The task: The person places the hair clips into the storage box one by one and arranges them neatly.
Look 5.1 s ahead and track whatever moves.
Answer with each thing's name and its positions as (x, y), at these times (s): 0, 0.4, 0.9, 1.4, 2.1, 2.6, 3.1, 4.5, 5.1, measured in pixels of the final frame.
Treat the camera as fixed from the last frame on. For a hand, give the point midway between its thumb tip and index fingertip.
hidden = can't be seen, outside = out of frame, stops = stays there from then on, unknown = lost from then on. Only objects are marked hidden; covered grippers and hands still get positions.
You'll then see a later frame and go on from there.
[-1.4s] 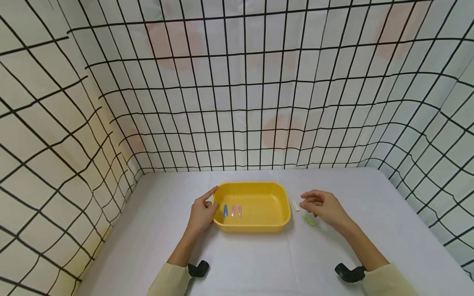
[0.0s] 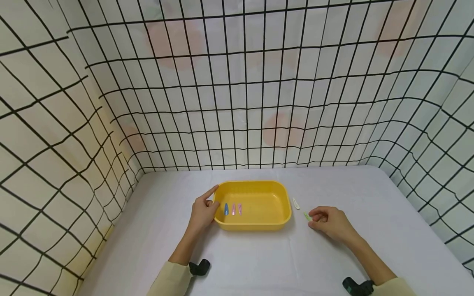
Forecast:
green hair clip: (308, 218) (308, 218) (310, 215) (311, 214) (306, 204) (296, 197) (281, 193) (251, 199) (249, 207)
right hand: (312, 219) (312, 219) (314, 217) (314, 214) (310, 202) (301, 195) (286, 193) (256, 199) (253, 207)

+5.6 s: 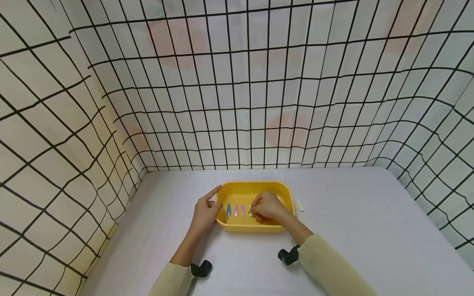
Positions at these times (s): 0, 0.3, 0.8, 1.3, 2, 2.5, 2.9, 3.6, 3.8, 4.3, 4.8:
right hand: (254, 209) (255, 210) (259, 204) (270, 193) (295, 190) (304, 194) (303, 199) (302, 203) (301, 204) (303, 206) (306, 204)

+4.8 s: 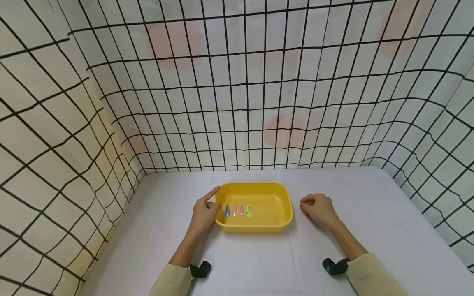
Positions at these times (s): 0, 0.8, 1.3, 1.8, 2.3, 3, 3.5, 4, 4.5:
white hair clip: (300, 205) (301, 202) (300, 195) (283, 192) (267, 195) (255, 199) (255, 204) (255, 210) (255, 210)
right hand: (303, 204) (304, 202) (302, 193) (287, 192) (272, 196) (260, 200) (259, 205) (258, 209) (258, 210)

